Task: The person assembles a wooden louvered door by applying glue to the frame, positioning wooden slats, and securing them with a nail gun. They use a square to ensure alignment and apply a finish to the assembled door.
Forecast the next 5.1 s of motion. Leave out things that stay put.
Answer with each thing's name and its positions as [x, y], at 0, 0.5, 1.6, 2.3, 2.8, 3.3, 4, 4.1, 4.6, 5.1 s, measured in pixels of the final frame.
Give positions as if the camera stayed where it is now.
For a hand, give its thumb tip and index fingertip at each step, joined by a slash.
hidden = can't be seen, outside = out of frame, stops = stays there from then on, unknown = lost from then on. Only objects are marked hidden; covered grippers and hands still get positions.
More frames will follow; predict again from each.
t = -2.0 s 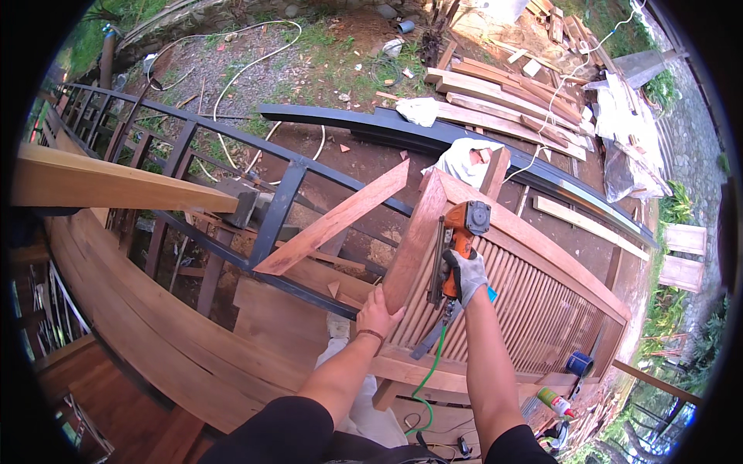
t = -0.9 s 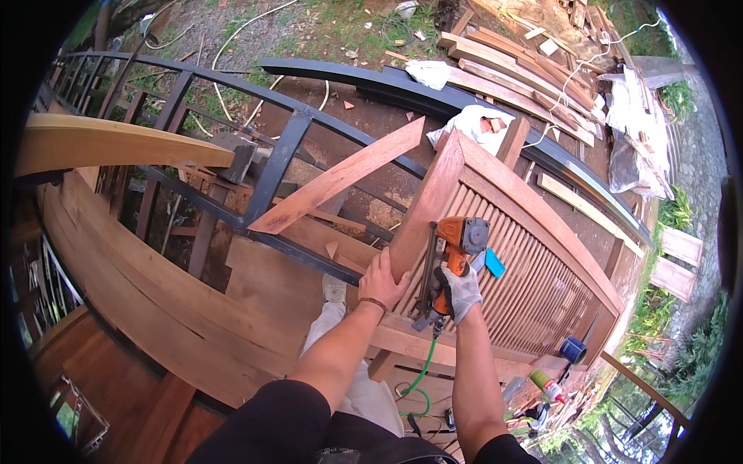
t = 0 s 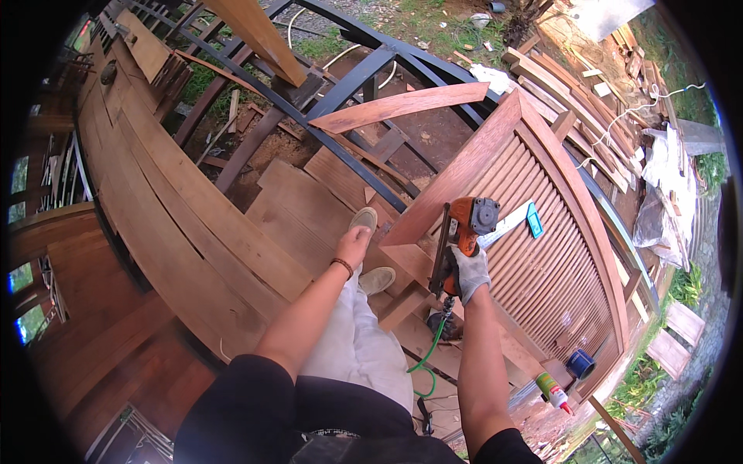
orange pneumatic nail gun: [466, 232] [444, 264] [467, 223] [519, 136] [518, 269] [503, 283] stops
green and white glue bottle with red nozzle: [553, 391] [553, 391] [553, 391] [553, 391] [553, 391] [553, 391] [553, 391] [553, 391] [542, 392] [594, 356]
left hand: [368, 230]/[368, 230] [315, 294]/[314, 294] [301, 276]/[301, 278] [304, 253]/[306, 254] [420, 222]/[412, 198] [434, 208]/[419, 171] [433, 190]/[410, 163] [433, 190]/[410, 162] [423, 187]/[404, 163] [453, 183]/[428, 164]
right hand: [450, 247]/[452, 245] [428, 280]/[434, 274] [452, 238]/[455, 237] [499, 151]/[500, 154] [503, 287]/[518, 283] [481, 293]/[510, 287] [480, 345]/[497, 345] [491, 360]/[510, 361] [538, 374]/[540, 375] [587, 361]/[605, 354]

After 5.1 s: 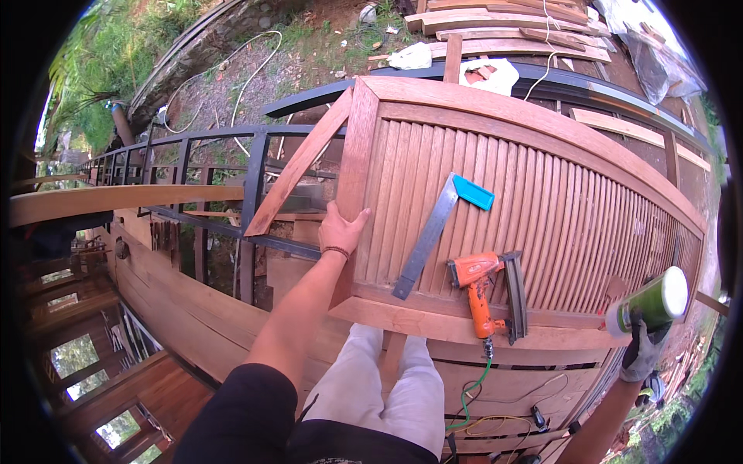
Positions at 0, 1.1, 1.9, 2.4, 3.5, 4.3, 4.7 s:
green and white glue bottle with red nozzle: [648, 305] [355, 40] [364, 41] [371, 44] [408, 75] [437, 172] [437, 172]
left hand: [368, 212]/[339, 209] [380, 222]/[350, 209] stops
right hand: [638, 319]/[664, 293] [373, 45]/[401, 29] [383, 48]/[408, 31] [389, 56]/[415, 39] [425, 83]/[444, 69] [364, 114]/[382, 81] [368, 125]/[382, 91]

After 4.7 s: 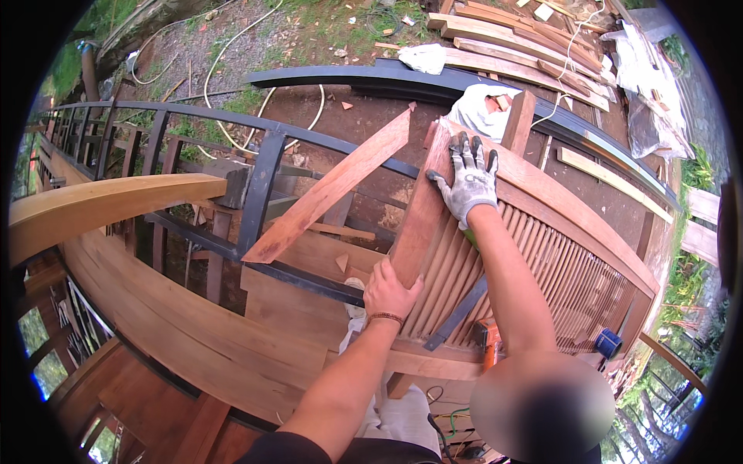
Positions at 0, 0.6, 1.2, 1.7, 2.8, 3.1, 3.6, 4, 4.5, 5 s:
green and white glue bottle with red nozzle: [469, 237] [469, 237] [469, 237] [469, 237] [469, 237] [469, 237] [469, 237] [493, 226] [461, 387] [419, 381]
left hand: [419, 276]/[386, 257] [420, 278]/[388, 257] [411, 271]/[379, 254] [400, 255]/[374, 247] [345, 337]/[353, 338] [344, 335]/[352, 336] [346, 338]/[356, 336] [383, 381]/[383, 377] [368, 390]/[369, 388] [339, 392]/[339, 391]
right hand: [433, 173]/[456, 137] [421, 148]/[450, 116] [394, 180]/[411, 151] [409, 361]/[413, 355] [406, 394]/[412, 384] [402, 394]/[406, 384] [429, 369]/[442, 359] [493, 240]/[521, 211] [458, 380]/[476, 355] [411, 372]/[416, 363]

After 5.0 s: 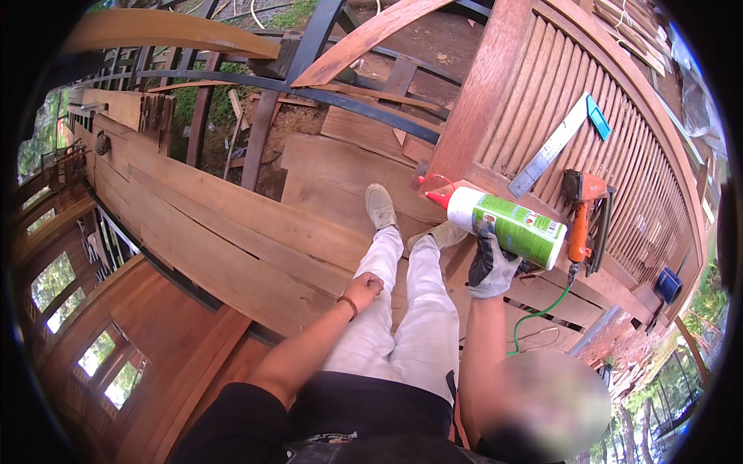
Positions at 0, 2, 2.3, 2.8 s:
green and white glue bottle with red nozzle: [506, 226] [575, 112] [564, 106] [564, 106]
left hand: [380, 283]/[380, 284] [334, 267]/[335, 271] [332, 265]/[333, 268] [331, 256]/[332, 258]
right hand: [488, 228]/[495, 217] [528, 122]/[530, 109] [454, 175]/[474, 135] [393, 232]/[413, 196]

